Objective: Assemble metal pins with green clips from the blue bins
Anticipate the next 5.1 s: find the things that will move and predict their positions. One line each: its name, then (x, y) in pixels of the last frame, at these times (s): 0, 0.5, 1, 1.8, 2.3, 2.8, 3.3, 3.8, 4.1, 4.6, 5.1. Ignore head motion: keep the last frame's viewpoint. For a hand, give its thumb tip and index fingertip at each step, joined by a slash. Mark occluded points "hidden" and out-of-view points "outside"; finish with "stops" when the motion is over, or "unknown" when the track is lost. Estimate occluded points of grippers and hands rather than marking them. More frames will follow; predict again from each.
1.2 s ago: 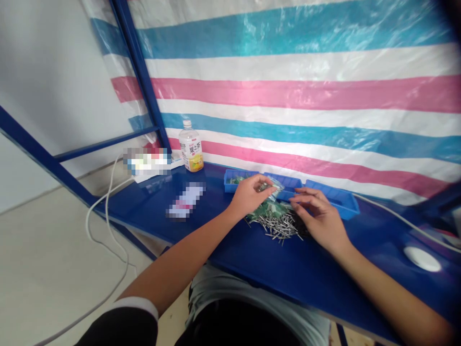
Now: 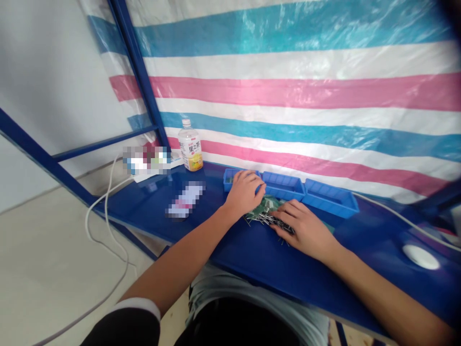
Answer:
small green clip: hidden hidden hidden (266, 191) (269, 199) (272, 203) (271, 202) (268, 195) (270, 198) (270, 187) (264, 188)
thin metal pin: hidden hidden (288, 201) (284, 203) (282, 202) (282, 204) (288, 201) (283, 198) (284, 200) (286, 192) hidden
left hand: (264, 186)/(265, 187) (270, 191)/(272, 191) (280, 199)/(288, 194) (281, 194)/(271, 188) (282, 205)/(279, 203) (280, 210)/(281, 204) (284, 205)/(291, 198) (285, 200)/(284, 197) (284, 204)/(281, 202) (284, 196)/(281, 183) (277, 188)/(277, 180)
right hand: (274, 226)/(267, 218) (285, 214)/(278, 211) (296, 204)/(292, 203) (291, 208)/(288, 206) (292, 209)/(286, 207) (288, 212)/(286, 213) (295, 206)/(293, 203) (287, 209)/(285, 203) (290, 206)/(288, 199) (295, 200)/(293, 201) (277, 226)/(275, 217)

